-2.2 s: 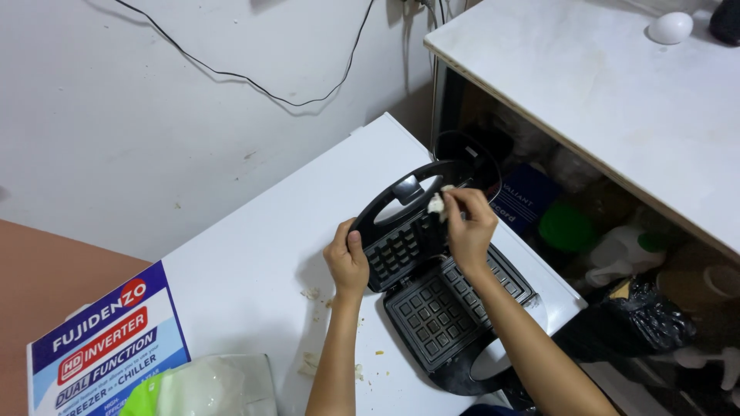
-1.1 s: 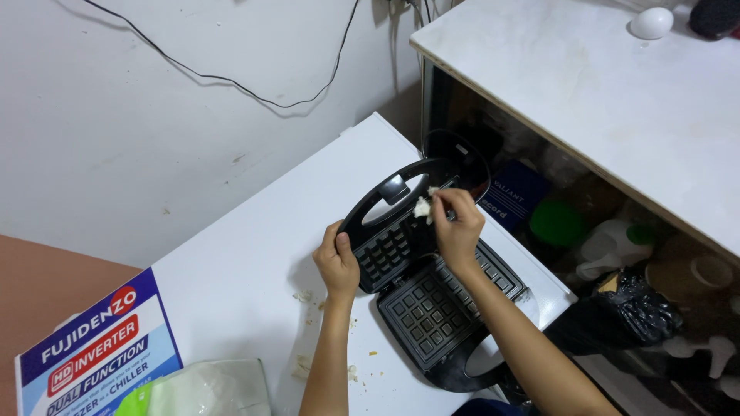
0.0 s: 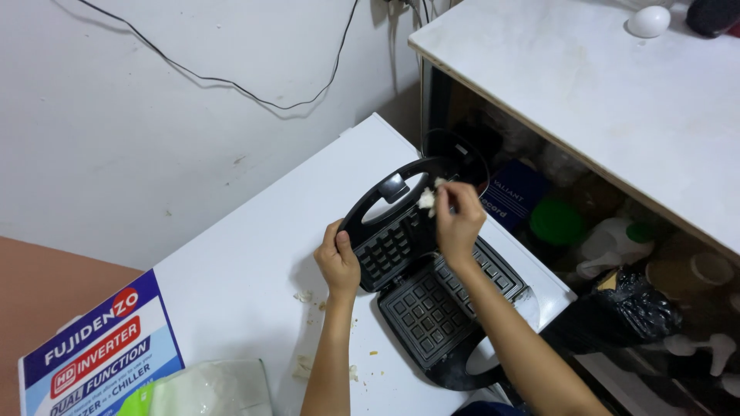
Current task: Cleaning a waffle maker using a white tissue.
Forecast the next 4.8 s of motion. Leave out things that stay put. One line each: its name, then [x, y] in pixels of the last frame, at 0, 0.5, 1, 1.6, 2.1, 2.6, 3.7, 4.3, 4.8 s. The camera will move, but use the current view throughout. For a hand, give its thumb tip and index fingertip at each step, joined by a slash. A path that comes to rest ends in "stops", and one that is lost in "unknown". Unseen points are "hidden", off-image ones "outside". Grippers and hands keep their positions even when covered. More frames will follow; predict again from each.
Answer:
crumpled white tissue: [429, 200] [408, 216] [399, 224] [414, 210] [418, 205] [383, 237] [361, 270] [414, 201] [447, 205]
left hand: [344, 228]/[350, 220] [344, 226]/[352, 220] [345, 227]/[351, 219] [346, 227]/[352, 219] [346, 226]/[355, 220] [347, 224]/[355, 217] [361, 211]/[363, 194] [373, 228]/[357, 215] [349, 232]/[357, 218]
right hand: [438, 189]/[437, 187] [422, 202]/[423, 199] [407, 213]/[408, 210] [420, 205]/[420, 203] [430, 197]/[430, 195] [398, 224]/[399, 220] [377, 273]/[366, 262] [411, 214]/[411, 207] [444, 211]/[449, 205]

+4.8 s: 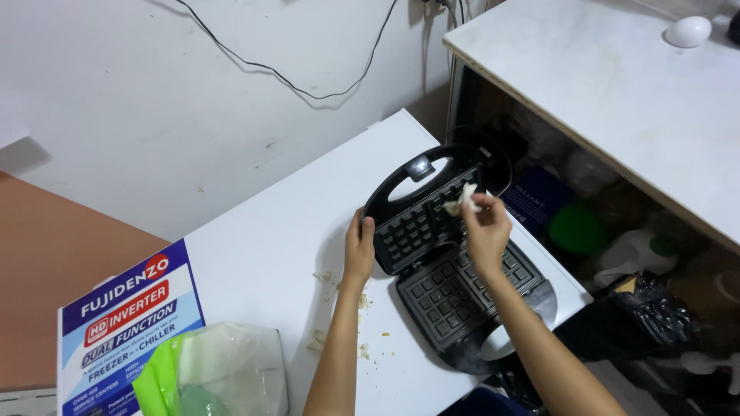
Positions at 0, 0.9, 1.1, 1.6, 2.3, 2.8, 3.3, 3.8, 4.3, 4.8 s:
crumpled white tissue: [465, 199] [410, 224] [386, 236] [395, 268] [428, 219] [435, 196] [448, 196] [449, 233] [475, 200] [488, 213]
right hand: [461, 205]/[466, 199] [410, 220]/[412, 219] [384, 243]/[384, 235] [401, 276]/[395, 267] [427, 237]/[426, 225] [435, 217]/[434, 204] [450, 214]/[450, 202] [461, 230]/[458, 222] [473, 214]/[472, 204] [489, 223]/[486, 218]

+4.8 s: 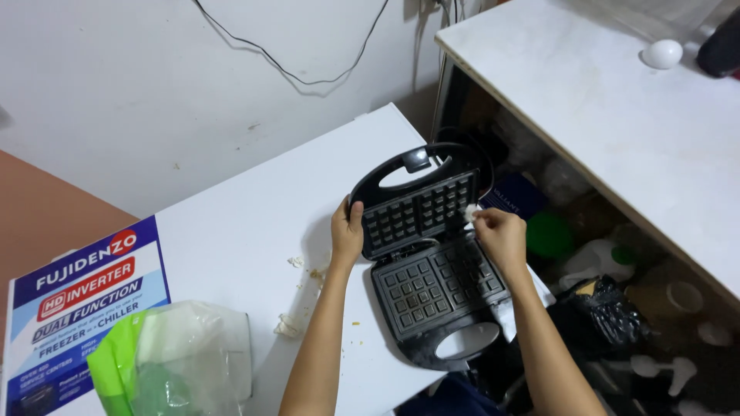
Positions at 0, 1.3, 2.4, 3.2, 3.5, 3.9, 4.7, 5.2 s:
crumpled white tissue: [472, 214] [405, 249] [398, 259] [433, 235] [472, 230] [389, 270] [373, 278] [383, 287]
left hand: [360, 202]/[363, 199] [365, 208]/[370, 205] [371, 236]/[366, 229] [378, 255]/[369, 247] [375, 255]/[369, 250] [375, 255]/[367, 251] [353, 284]/[372, 269] [372, 297]/[374, 283]
right hand: [472, 224]/[469, 219] [416, 260]/[409, 249] [417, 258]/[413, 250] [428, 242]/[430, 239] [473, 238]/[471, 232] [404, 277]/[395, 271] [382, 289]/[378, 283] [390, 310]/[382, 302]

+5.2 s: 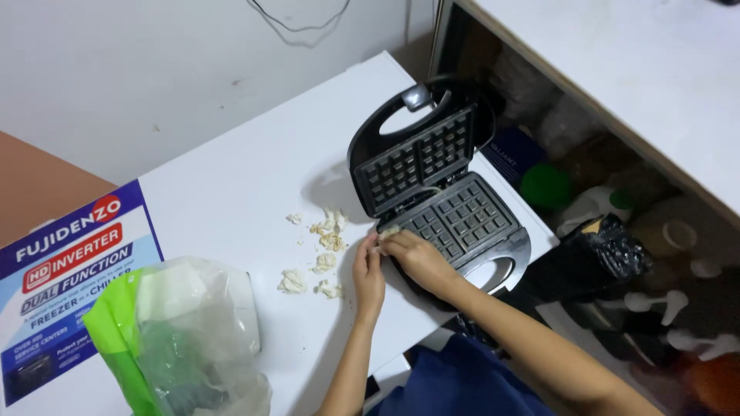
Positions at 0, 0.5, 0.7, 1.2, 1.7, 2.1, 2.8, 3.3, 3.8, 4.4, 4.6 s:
crumpled white tissue: [386, 235] [386, 241] [401, 261] [385, 236] [437, 208] [468, 246] [442, 275] [436, 265] [433, 257] [463, 239] [510, 247]
left hand: [374, 248]/[375, 235] [376, 249]/[381, 238] [377, 249]/[381, 234] [373, 246]/[374, 239] [399, 257]/[378, 238] [396, 258]/[381, 241] [390, 268]/[392, 259] [387, 273]/[385, 257] [392, 284]/[393, 278] [382, 282]/[378, 266] [396, 294]/[394, 277]
right hand: [395, 256]/[386, 249] [391, 257]/[387, 240] [407, 277]/[403, 261] [400, 230]/[396, 224] [442, 222]/[441, 217] [471, 258]/[467, 255] [447, 279]/[444, 272] [440, 269]/[437, 267] [441, 259]/[436, 253] [473, 244]/[465, 237] [517, 251]/[511, 246]

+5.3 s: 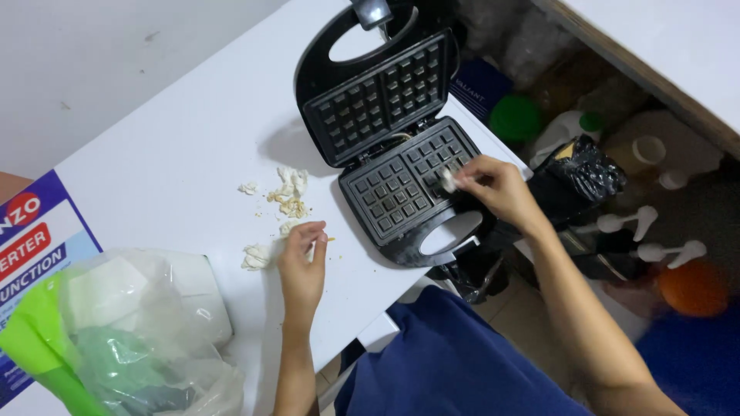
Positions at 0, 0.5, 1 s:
crumpled white tissue: [449, 180] [387, 219] [459, 206]
left hand: [323, 234]/[321, 226] [350, 233]/[348, 215] [366, 245]/[358, 223]
right hand: [456, 185]/[453, 181] [403, 223]/[398, 215] [467, 213]/[463, 195]

